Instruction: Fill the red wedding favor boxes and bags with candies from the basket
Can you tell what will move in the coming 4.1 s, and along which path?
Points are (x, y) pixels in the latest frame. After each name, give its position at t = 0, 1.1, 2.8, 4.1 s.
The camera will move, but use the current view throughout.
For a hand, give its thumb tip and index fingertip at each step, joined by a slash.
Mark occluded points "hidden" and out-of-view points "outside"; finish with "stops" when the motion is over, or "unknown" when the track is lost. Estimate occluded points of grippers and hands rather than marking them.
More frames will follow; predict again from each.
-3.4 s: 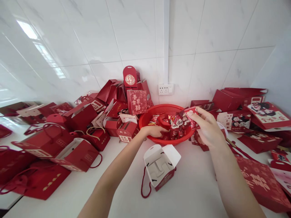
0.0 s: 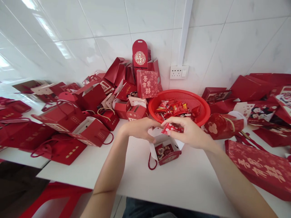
handful of red wrapped candies: (172, 129) (166, 152) hidden hidden
left hand: (155, 142)/(165, 132) (156, 149)/(169, 131) (166, 151)/(163, 144) (153, 147)/(166, 135)
right hand: (168, 132)/(160, 129) (170, 162)/(169, 140) (172, 150)/(174, 145) (170, 149)/(168, 147)

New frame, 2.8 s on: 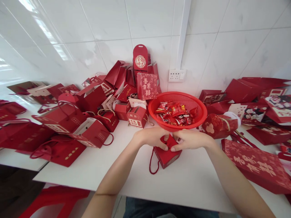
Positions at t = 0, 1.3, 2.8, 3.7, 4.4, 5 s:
small red favor box with cord handle: (167, 151) (163, 145) (169, 142) (124, 128) (121, 127) (122, 128)
left hand: (167, 150)/(163, 144) (154, 146)/(166, 135) (170, 124)/(173, 114) (112, 105)/(111, 97) (116, 110)/(115, 106) (118, 116)/(114, 111)
right hand: (172, 149)/(174, 144) (170, 147)/(168, 146) (172, 138)/(165, 113) unknown

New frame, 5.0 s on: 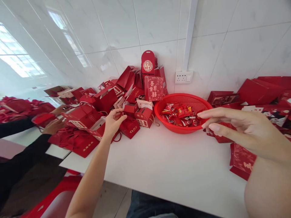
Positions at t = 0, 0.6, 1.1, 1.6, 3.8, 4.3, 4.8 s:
small red favor box with cord handle: (130, 127) (129, 125) (128, 123) (128, 121) stops
left hand: (126, 115)/(123, 111) (130, 125)/(124, 115) (132, 124)/(124, 113) (130, 125)/(125, 113) (175, 134)/(184, 132) (175, 133)/(182, 133) (176, 134)/(182, 135)
right hand: (208, 125)/(200, 117) (204, 132)/(194, 123) (215, 128)/(205, 118) outside outside outside unknown

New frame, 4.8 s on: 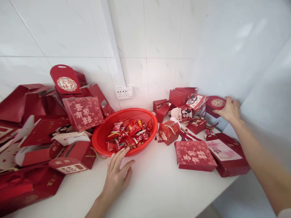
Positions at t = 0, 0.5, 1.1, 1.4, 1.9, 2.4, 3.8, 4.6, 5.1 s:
red favor box with gold emblem and cord handle: (200, 117) (181, 115) (125, 160) (132, 166) (124, 177) (123, 188) (124, 194) (126, 183) (126, 186)
left hand: (127, 164)/(134, 163) (129, 168)/(134, 161) (93, 193)/(96, 156) outside/(97, 164) (98, 201)/(99, 160) (103, 194)/(110, 160) (103, 211)/(117, 166) (96, 210)/(112, 164) (118, 146)/(121, 146)

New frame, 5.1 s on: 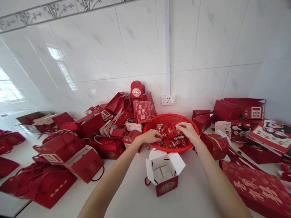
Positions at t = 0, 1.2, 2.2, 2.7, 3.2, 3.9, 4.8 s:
left hand: (161, 140)/(163, 141) (171, 138)/(171, 137) (174, 137)/(175, 136) (173, 150)/(176, 149) (172, 136)/(180, 134) (172, 123)/(174, 123) (170, 130)/(175, 130)
right hand: (174, 125)/(175, 127) (178, 123)/(178, 123) (177, 124)/(179, 121) (178, 121)/(180, 122) (180, 121)/(182, 121) (178, 120)/(180, 122) (176, 121)/(177, 124)

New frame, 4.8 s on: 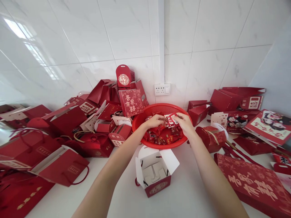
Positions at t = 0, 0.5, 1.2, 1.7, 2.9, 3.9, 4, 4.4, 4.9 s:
handful of red, white and yellow wrapped candies: (170, 120) (171, 120) (171, 120) (172, 120) (169, 121) (175, 118) (174, 118) (179, 116) (179, 114)
left hand: (164, 124)/(169, 123) (161, 138)/(167, 136) (161, 142)/(166, 139) (162, 130)/(169, 125) (166, 118)/(165, 112) (158, 122)/(158, 125) (156, 118)/(155, 120) (162, 124)/(166, 120) (168, 126)/(166, 128)
right hand: (170, 115)/(171, 118) (173, 112)/(175, 116) (172, 111)/(175, 115) (173, 112)/(176, 115) (170, 117)/(172, 117) (176, 112)/(178, 113) (176, 112)/(179, 113) (182, 109)/(184, 112) (182, 109)/(184, 111)

